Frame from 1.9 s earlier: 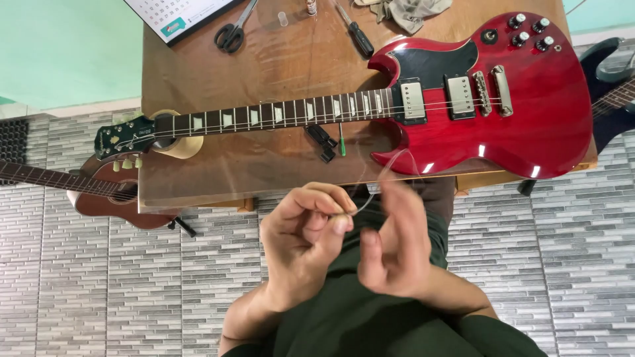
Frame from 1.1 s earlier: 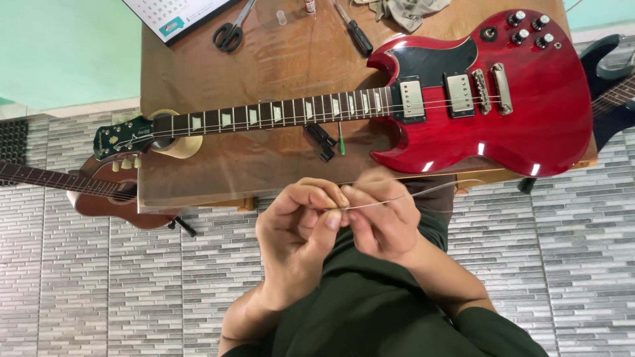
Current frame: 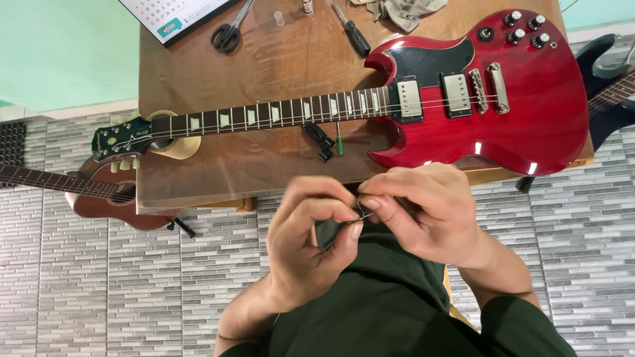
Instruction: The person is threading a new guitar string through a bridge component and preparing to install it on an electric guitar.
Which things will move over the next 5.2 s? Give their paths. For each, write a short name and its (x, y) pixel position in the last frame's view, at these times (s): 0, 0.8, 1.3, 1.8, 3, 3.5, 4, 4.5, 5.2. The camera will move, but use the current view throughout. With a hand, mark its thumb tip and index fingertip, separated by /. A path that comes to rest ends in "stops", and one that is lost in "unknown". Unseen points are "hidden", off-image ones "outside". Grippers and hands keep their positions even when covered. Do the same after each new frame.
thin metal guitar string: (365, 214) (369, 180) (348, 205) (360, 186) (348, 205) (350, 205) (361, 198) (351, 193) (370, 199)
left hand: (356, 218)/(351, 218) (331, 205)/(325, 208) (328, 209)/(325, 211) (329, 202)/(320, 202) (337, 211)/(333, 212) (341, 214)/(336, 218) (334, 204)/(327, 206) (335, 200)/(327, 197) (345, 209)/(335, 210)
right hand: (369, 199)/(366, 190) (361, 229)/(359, 219) (367, 201)/(363, 195) (346, 214)/(346, 203) (351, 185)/(354, 181) (338, 182)/(367, 187) (411, 199)/(381, 172) (361, 224)/(369, 213) (368, 219)/(368, 211)

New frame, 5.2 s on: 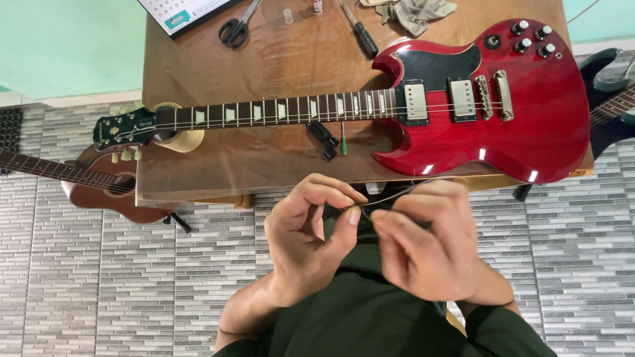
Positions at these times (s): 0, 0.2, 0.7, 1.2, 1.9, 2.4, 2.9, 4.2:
thin metal guitar string: (382, 200) (377, 210) (366, 195) (363, 199) (360, 216) (373, 225) (375, 239) (392, 200)
left hand: (356, 209)/(347, 210) (359, 216)/(350, 215) (354, 202)/(348, 206) (353, 204)/(349, 210) (355, 223)/(347, 224) (356, 229)/(355, 229) (361, 242)/(359, 241) (360, 213)/(357, 213)
right hand: (380, 220)/(380, 212) (393, 193)/(394, 184) (367, 169)/(371, 159) (358, 170)/(365, 176) (370, 218)/(371, 205) (376, 227)/(387, 206) (391, 244)/(384, 232) (377, 247)/(374, 235)

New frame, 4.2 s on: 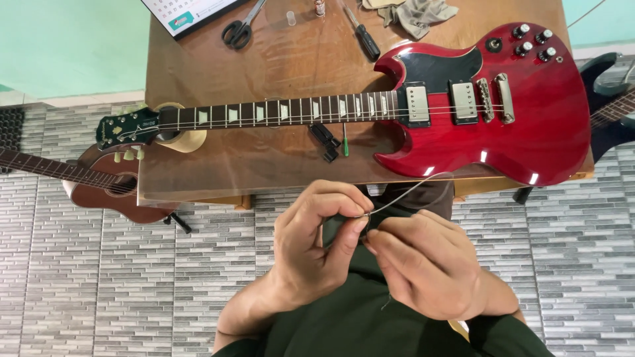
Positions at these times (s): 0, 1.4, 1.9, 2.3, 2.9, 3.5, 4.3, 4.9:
thin metal guitar string: (392, 201) (384, 225) (390, 237) (392, 235) (387, 226) (391, 172) (403, 224) (396, 248)
left hand: (361, 214)/(358, 214) (387, 238)/(379, 213) (381, 240)/(376, 236) (378, 241)/(373, 239) (379, 237)/(377, 241) (350, 185)/(345, 184) (367, 237)/(365, 235) (384, 252)/(378, 253)
right hand: (377, 247)/(374, 236) (399, 223)/(399, 226) (404, 236)/(408, 238) (409, 232)/(410, 236) (382, 216)/(392, 219) (467, 277)/(471, 247) (374, 261)/(371, 254) (411, 242)/(410, 238)

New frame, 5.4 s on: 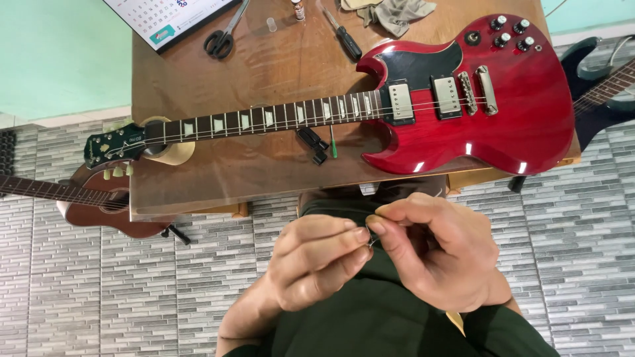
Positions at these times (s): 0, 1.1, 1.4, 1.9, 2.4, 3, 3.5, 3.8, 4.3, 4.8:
thin metal guitar string: (373, 241) (378, 215) (381, 221) (373, 231) (376, 221) (359, 227) (387, 229) (379, 225) (375, 225) (376, 215)
left hand: (367, 253)/(361, 253) (352, 256)/(346, 266) (357, 260)/(348, 273) (353, 258)/(347, 270) (347, 256)/(342, 266) (331, 238)/(324, 248) (353, 246)/(344, 253) (343, 244)/(337, 251) (347, 239)/(340, 240) (349, 237)/(345, 238)
right hand: (377, 222)/(387, 214) (375, 261)/(377, 238) (384, 251)/(405, 247) (382, 223)/(388, 207) (387, 206)/(409, 201) (385, 229)/(377, 217) (436, 246)/(413, 250) (481, 226)/(547, 217) (370, 239)/(368, 208) (355, 232)/(355, 233)

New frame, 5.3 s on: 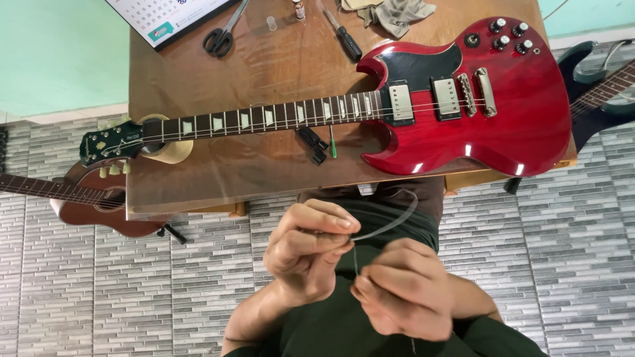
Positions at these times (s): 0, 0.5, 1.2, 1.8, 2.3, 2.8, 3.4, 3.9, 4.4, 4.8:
thin metal guitar string: (377, 233) (393, 243) (368, 249) (370, 248) (373, 245) (369, 234) (376, 225) (393, 183) (394, 225) (387, 221)
left hand: (348, 235)/(339, 244) (363, 256)/(367, 252) (356, 246)/(356, 241) (357, 251)/(357, 248) (368, 241)/(367, 236) (365, 228)/(364, 224) (370, 211)/(375, 210) (363, 195)/(376, 194) (381, 220)/(383, 225) (372, 217)/(375, 221)
right hand: (354, 286)/(361, 283) (389, 284)/(404, 286) (370, 246)/(370, 231) (376, 257)/(383, 232) (388, 238)/(383, 233) (382, 223)/(382, 225) (377, 249)/(380, 226) (379, 221)/(376, 215) (405, 217)/(393, 206) (376, 207)/(387, 210)

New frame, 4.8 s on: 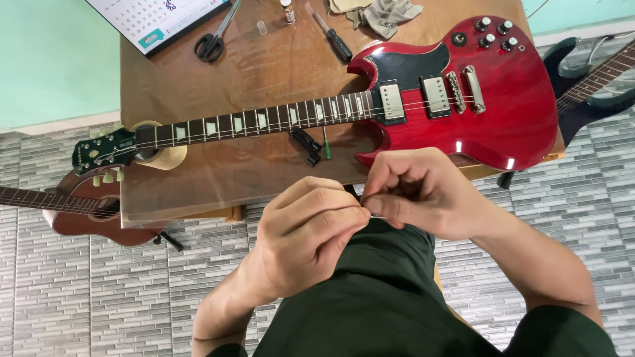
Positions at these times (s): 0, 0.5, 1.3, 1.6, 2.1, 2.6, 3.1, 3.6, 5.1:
thin metal guitar string: (377, 217) (375, 225) (363, 198) (375, 203) (388, 230) (377, 215) (379, 206) (383, 231) (382, 224)
left hand: (362, 213)/(365, 218) (360, 218)/(362, 223) (344, 200)/(348, 198) (348, 208)/(352, 208) (363, 231)/(368, 233) (352, 213)/(357, 214) (351, 211)/(351, 211) (360, 231)/(369, 235) (354, 227)/(364, 228)
right hand: (367, 204)/(377, 207) (362, 224)/(345, 231) (354, 213)/(354, 205) (372, 261)/(374, 244) (363, 204)/(361, 204) (359, 225)/(365, 236) (361, 217)/(362, 213) (393, 214)/(389, 202) (384, 249)/(388, 252)

